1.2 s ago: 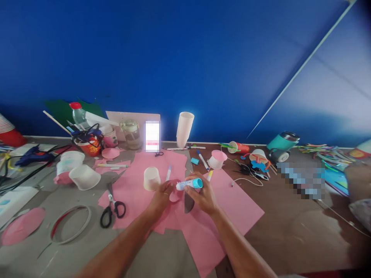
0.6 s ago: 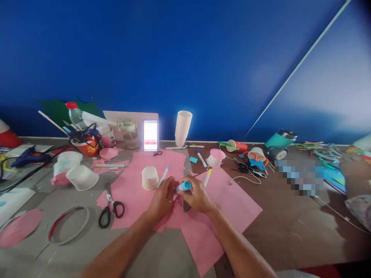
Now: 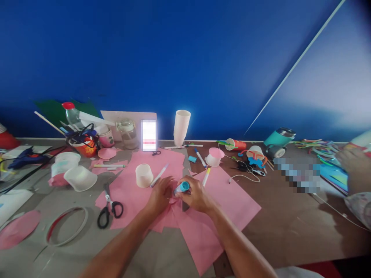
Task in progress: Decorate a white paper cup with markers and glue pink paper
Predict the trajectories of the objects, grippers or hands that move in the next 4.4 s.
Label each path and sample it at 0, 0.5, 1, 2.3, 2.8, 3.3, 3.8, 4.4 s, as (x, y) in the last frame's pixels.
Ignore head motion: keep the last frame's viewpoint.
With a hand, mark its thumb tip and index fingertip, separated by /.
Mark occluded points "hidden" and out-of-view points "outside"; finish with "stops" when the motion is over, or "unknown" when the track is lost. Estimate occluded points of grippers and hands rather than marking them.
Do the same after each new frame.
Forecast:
blue and white glue stick: (182, 188) (185, 185) (180, 191) (178, 195) (179, 197) (179, 198) (180, 199) (186, 192)
small pink paper circle: (173, 196) (174, 195) (172, 200) (171, 203) (172, 204) (172, 206) (173, 207) (174, 203)
left hand: (170, 187)/(177, 181) (171, 185)/(177, 183) (174, 185)/(179, 185) (173, 188)/(176, 195) (172, 193)/(177, 193) (171, 191)/(173, 189) (170, 193)/(170, 197) (169, 192)/(171, 194)
right hand: (179, 193)/(179, 189) (183, 189)/(184, 185) (178, 197)/(175, 193) (179, 199)/(175, 194) (180, 201)/(174, 197) (180, 202)/(175, 200) (181, 203)/(176, 201) (185, 198)/(182, 192)

